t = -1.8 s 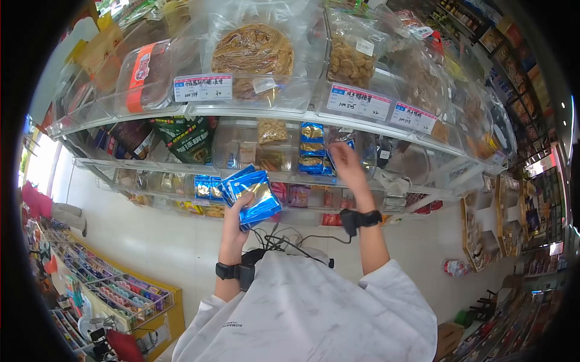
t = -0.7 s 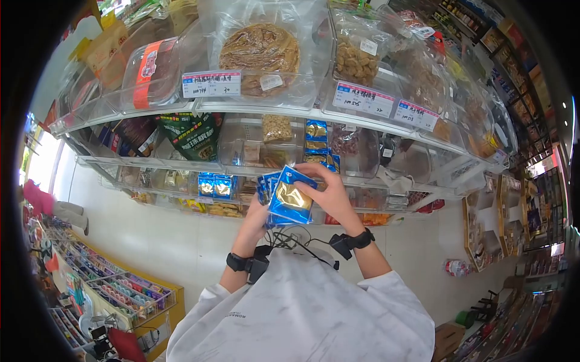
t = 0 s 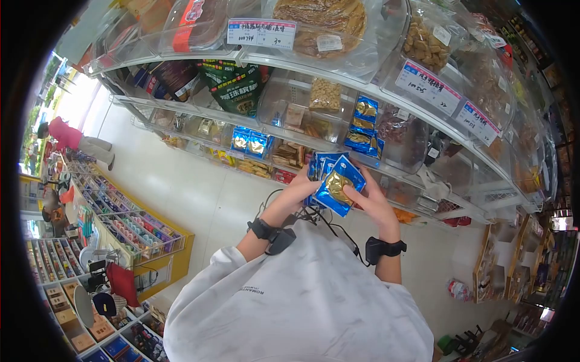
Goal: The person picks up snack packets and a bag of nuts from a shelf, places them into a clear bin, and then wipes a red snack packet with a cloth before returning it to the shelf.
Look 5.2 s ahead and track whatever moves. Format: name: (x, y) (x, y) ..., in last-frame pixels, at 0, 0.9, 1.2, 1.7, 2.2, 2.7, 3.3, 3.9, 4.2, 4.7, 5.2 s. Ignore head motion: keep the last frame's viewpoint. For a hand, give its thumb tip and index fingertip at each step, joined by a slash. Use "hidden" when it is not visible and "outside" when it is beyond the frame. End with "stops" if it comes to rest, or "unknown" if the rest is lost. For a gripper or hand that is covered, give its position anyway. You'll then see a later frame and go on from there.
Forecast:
stack of blue and gold snack packets: (323, 172) (244, 172) (209, 162) (239, 134) (243, 129) (244, 122) (243, 119) (245, 117) (243, 118) (244, 118) (239, 119)
blue and gold snack packet: (340, 186) (262, 180) (220, 172) (244, 146) (254, 134) (250, 124) (242, 118) (247, 113) hidden hidden hidden
left hand: (328, 181)/(327, 165) (248, 173)/(249, 164) (204, 160)/(213, 154) (229, 139)/(230, 135) (233, 134)/(225, 127) (237, 138)/(229, 125) (245, 147)/(240, 138) (246, 147)/(237, 135) (243, 147)/(237, 135) (245, 148)/(240, 136) (244, 142)/(236, 133)
right hand: (346, 187)/(351, 163) (256, 176)/(266, 154) (216, 163)/(221, 165) (239, 141)/(248, 138) (247, 140)/(255, 132) (243, 125)/(250, 119) (244, 134)/(239, 122) (242, 123)/(252, 112) (237, 121)/(243, 113) (237, 130)/(238, 121) (231, 126)/(232, 114)

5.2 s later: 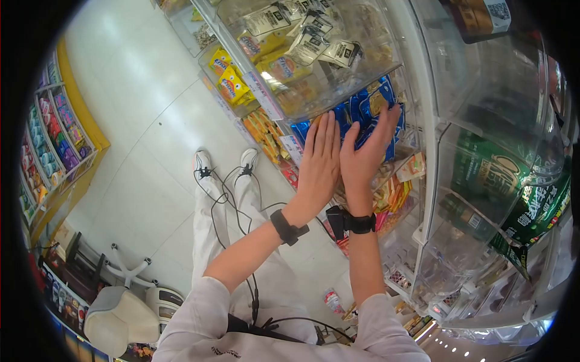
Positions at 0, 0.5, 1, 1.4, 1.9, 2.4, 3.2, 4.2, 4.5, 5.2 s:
bunch of blue and gold snack packets: hidden hidden hidden hidden hidden hidden hidden (433, 274) (434, 271) (453, 329)
left hand: (338, 158)/(339, 123) (337, 161)/(343, 130) (340, 174)/(352, 139) (333, 208)/(345, 183) outside outside unknown
right hand: (360, 122)/(384, 105) (385, 154)/(400, 144) (368, 167)/(396, 151) (371, 177)/(388, 161) (334, 164)/(348, 146) (358, 182)/(364, 168) (338, 156)/(338, 152) (443, 279)/(439, 274) (446, 271)/(431, 272) (453, 335)/(454, 321)

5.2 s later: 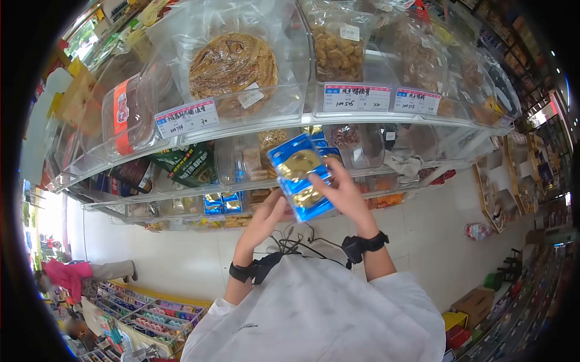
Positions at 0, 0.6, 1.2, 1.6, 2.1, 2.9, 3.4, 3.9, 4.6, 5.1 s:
bunch of blue and gold snack packets: (302, 176) (243, 192) (248, 202) (268, 197) (302, 222) (221, 254) (210, 266) (213, 240) (228, 193) hidden
small bunch of blue and gold snack packets: (330, 156) (330, 156) (328, 158) (322, 158) (335, 191) (227, 224) (218, 200) (178, 219) hidden hidden
left hand: (287, 199)/(289, 189) (238, 202)/(240, 194) (240, 211)/(242, 204) (262, 203)/(261, 199) (317, 210)/(315, 204) (205, 248)/(204, 245) (183, 259)/(186, 259) (178, 242)/(181, 241) (180, 261)/(186, 258) (195, 232)/(201, 227)
right hand: (312, 178)/(317, 166) (326, 149)/(324, 141) (331, 159)/(328, 146) (338, 155)/(336, 144) (340, 189)/(341, 182) (234, 216)/(238, 215) (226, 191)/(221, 182) (190, 252)/(191, 245) (228, 185)/(231, 180) (222, 230)/(221, 224)

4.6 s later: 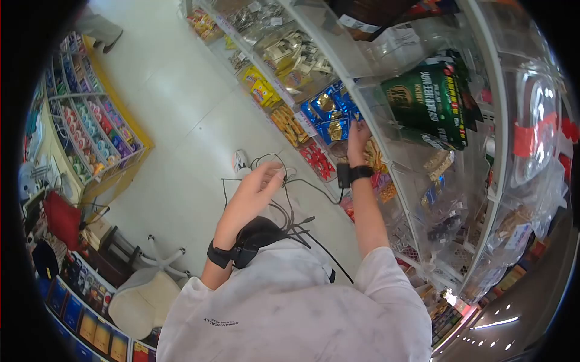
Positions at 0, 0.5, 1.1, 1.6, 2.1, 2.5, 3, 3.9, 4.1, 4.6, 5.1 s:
pair of blue and gold snack packets: (425, 202) (425, 202) (422, 207) (445, 208) (442, 197) (443, 262) (430, 255) (349, 222) (350, 172) (324, 115) (339, 130)
pair of blue and gold snack packets: (437, 188) (437, 188) (437, 188) (437, 188) (440, 191) (433, 242) (396, 215) (302, 167) (265, 159) (236, 183) (244, 179)
left hand: (283, 175)/(283, 168) (374, 196)/(368, 185) (415, 237)/(409, 225) (416, 237)/(409, 227) (408, 238)/(403, 227) (426, 264)/(430, 245) (419, 247)/(417, 236) (318, 184)/(319, 181) (270, 173)/(275, 170) (231, 183)/(243, 184) (236, 182)/(247, 183)
right hand: (352, 121)/(356, 120) (415, 248)/(411, 234) (431, 212)/(428, 211) (454, 211)/(456, 203) (449, 196)/(452, 192) (444, 266)/(445, 256) (434, 259)/(436, 245) (358, 222)/(354, 206) (356, 180)/(354, 174) (327, 115)/(332, 114) (344, 134)/(353, 128)

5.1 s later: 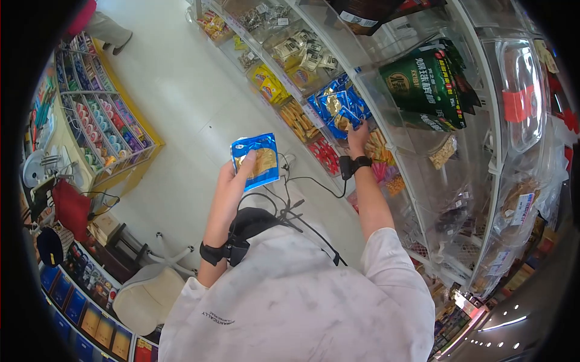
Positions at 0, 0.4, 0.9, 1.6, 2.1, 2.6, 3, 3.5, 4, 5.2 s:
pair of blue and gold snack packets: (256, 162) (257, 168) (287, 162) (346, 130) stops
clear bag of nuts: (442, 152) (442, 152) (442, 152) (442, 152) (442, 152) (442, 152) (454, 180) (453, 241) (446, 205) (440, 203)
clear plastic bin: (423, 162) (423, 162) (423, 162) (423, 162) (423, 162) (423, 162) (423, 162) (423, 162) (423, 162) (431, 176)
left hand: (250, 155)/(259, 159) (249, 158)/(258, 162) (282, 159)/(281, 156) (296, 166)/(295, 157) (377, 187)/(372, 180) (393, 213)/(384, 201) (394, 212)/(386, 203) (403, 204)/(397, 197) (404, 212)/(397, 204) (399, 198)/(385, 176)
right hand: (350, 126)/(358, 120) (328, 128)/(338, 119) (295, 168)/(286, 159) (359, 141)/(357, 139) (432, 208)/(428, 203) (440, 147)/(447, 148) (460, 192)/(458, 178) (453, 258)/(455, 247) (450, 210)/(455, 207) (426, 217)/(419, 205)

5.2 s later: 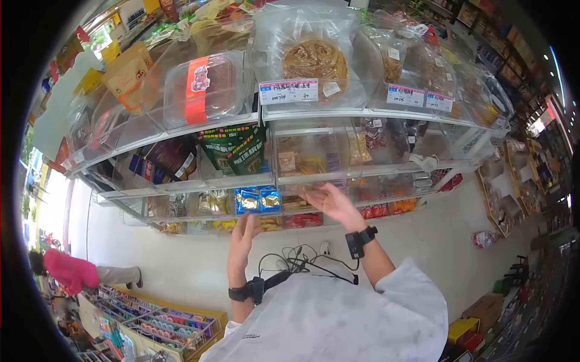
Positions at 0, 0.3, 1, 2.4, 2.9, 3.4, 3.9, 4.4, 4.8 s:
clear plastic bin: (311, 157) (327, 193) (424, 251) (516, 268) (543, 261) (540, 262) (549, 268) (549, 265) (546, 273)
left hand: (250, 217)/(251, 212) (259, 222)/(271, 215) (400, 290)/(409, 259) (514, 260)/(515, 257) (538, 256)/(540, 253) (542, 249)/(543, 251) (546, 259)/(547, 260) (548, 257)/(548, 257) (549, 262)/(549, 263)
right hand: (321, 185)/(309, 186) (334, 241)/(323, 239) (495, 320)/(495, 301) (538, 287)/(537, 288) (548, 282)/(546, 281) (561, 265)/(560, 265) (559, 272)/(556, 273) (552, 269)/(550, 273) (546, 277)/(545, 277)

